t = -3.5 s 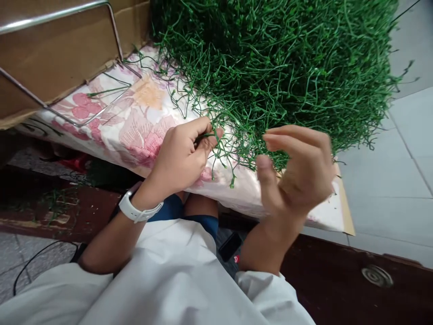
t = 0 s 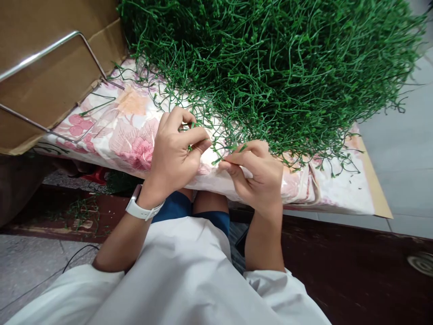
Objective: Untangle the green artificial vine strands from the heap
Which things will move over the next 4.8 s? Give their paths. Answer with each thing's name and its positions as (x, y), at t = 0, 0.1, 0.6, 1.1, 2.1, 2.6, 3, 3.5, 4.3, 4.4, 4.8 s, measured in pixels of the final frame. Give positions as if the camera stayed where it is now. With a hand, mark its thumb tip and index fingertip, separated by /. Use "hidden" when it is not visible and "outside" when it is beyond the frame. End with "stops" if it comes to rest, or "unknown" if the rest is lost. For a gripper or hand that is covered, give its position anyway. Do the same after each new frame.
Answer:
green artificial vine sprig: (191, 135) (189, 137) (190, 138) (192, 139) (184, 116) (193, 125) (203, 141) (175, 147) (165, 127) (168, 126) (176, 128)
left hand: (204, 140)/(207, 147) (202, 140)/(204, 148) (187, 130)/(191, 144) (210, 140)/(209, 132) (200, 132)/(196, 96) (196, 132)/(207, 108) (193, 140)/(210, 127) (198, 131)/(202, 145) (100, 69)/(169, 100) (98, 72)/(164, 97) (91, 66)/(152, 98)
right hand: (223, 162)/(225, 165) (223, 163)/(225, 172) (226, 185)/(222, 200) (236, 156)/(234, 147) (239, 150)/(240, 151) (241, 160)/(241, 144) (210, 158)/(212, 155) (241, 150)/(240, 162) (246, 150)/(243, 158) (233, 158)/(232, 163) (235, 149)/(231, 143)

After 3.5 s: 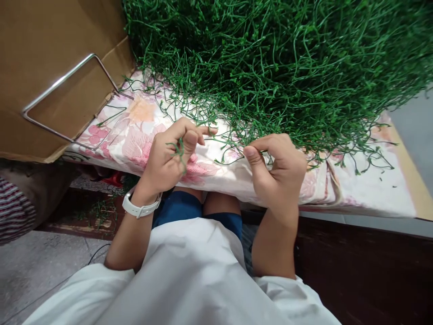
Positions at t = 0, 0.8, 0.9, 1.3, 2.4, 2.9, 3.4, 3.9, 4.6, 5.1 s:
green artificial vine sprig: (179, 149) (169, 131) (173, 130) (180, 131) (152, 166) (154, 165) hidden hidden hidden hidden
left hand: (199, 133)/(205, 146) (110, 85)/(172, 106) (109, 87)/(167, 103) (103, 83)/(156, 105) (103, 101)/(134, 125) (118, 89)/(150, 120) unknown
right hand: (246, 149)/(245, 161) (252, 149)/(249, 157) (238, 158)/(237, 162) (238, 149)/(235, 142) unknown

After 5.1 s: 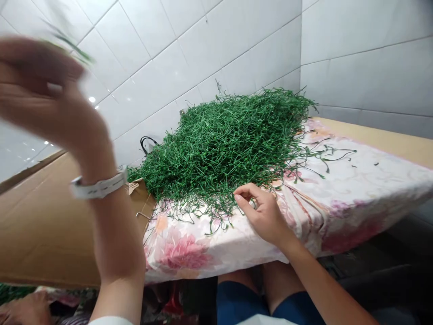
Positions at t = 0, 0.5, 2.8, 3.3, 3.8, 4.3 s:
tangled bunch of green vine strands: hidden hidden hidden hidden (161, 151) (166, 138)
right hand: (237, 195)/(235, 198) (235, 196)/(234, 201) (175, 162)/(167, 159) (164, 162)/(167, 163) (163, 148)/(162, 149) (152, 131)/(154, 125)

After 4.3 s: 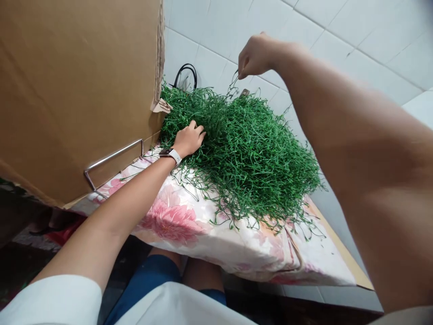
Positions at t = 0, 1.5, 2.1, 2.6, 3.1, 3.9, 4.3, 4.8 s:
tangled bunch of green vine strands: (229, 93) (267, 65) (259, 45) (275, 67) (277, 35) (257, 31) (257, 42) (278, 46)
left hand: (204, 133)/(201, 133) (202, 128)/(198, 118) (247, 58)/(249, 36) (225, 64)/(230, 65) outside/(276, 15) outside outside/(242, 10) outside/(250, 28)
right hand: (233, 69)/(236, 65) (285, 23)/(297, 9) (320, 12)/(292, 27) (332, 70)/(340, 76) (343, 20)/(301, 34) (293, 75)/(290, 104) (288, 100)/(314, 114) (320, 97)/(346, 118)

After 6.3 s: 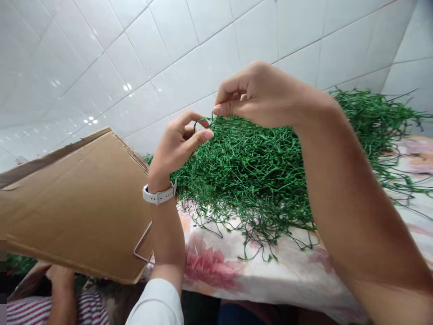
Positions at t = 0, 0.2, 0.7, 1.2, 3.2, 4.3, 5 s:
tangled bunch of green vine strands: (206, 125) (211, 121) (218, 134) (220, 138) (226, 147) (172, 153) (184, 112)
left hand: (218, 128)/(207, 130) (217, 130)/(204, 124) (216, 137)/(190, 152) (215, 143)/(189, 154) (217, 136)/(201, 152) (148, 126)/(168, 146) (173, 96)/(184, 122)
right hand: (214, 114)/(219, 119) (214, 106)/(223, 110) (248, 72)/(256, 72) (239, 102)/(241, 103) (218, 120)/(237, 133) (232, 103)/(233, 127) (229, 86)/(239, 95)

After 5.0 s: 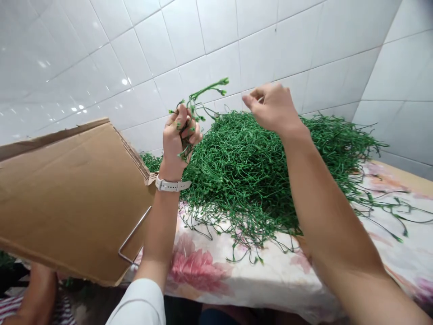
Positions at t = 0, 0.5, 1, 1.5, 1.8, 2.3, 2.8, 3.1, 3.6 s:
tangled bunch of green vine strands: (192, 113) (201, 120) (184, 143) (182, 117) (188, 102) (199, 112) (203, 135) (202, 142) (195, 132)
left hand: (184, 96)/(191, 122) (202, 107)/(200, 135) (175, 110)/(186, 139) (169, 101)/(180, 111) (203, 104)/(181, 117) (209, 118)/(200, 120) (198, 101)/(202, 138) (180, 113)/(196, 136) (192, 101)/(204, 126)
right hand: (234, 96)/(241, 106) (210, 115)/(235, 131) (261, 74)/(244, 121) (219, 95)/(211, 109) (211, 103)/(213, 108) (235, 111)/(231, 104) (226, 119)/(228, 134) (236, 115)/(238, 129) (240, 98)/(240, 90)

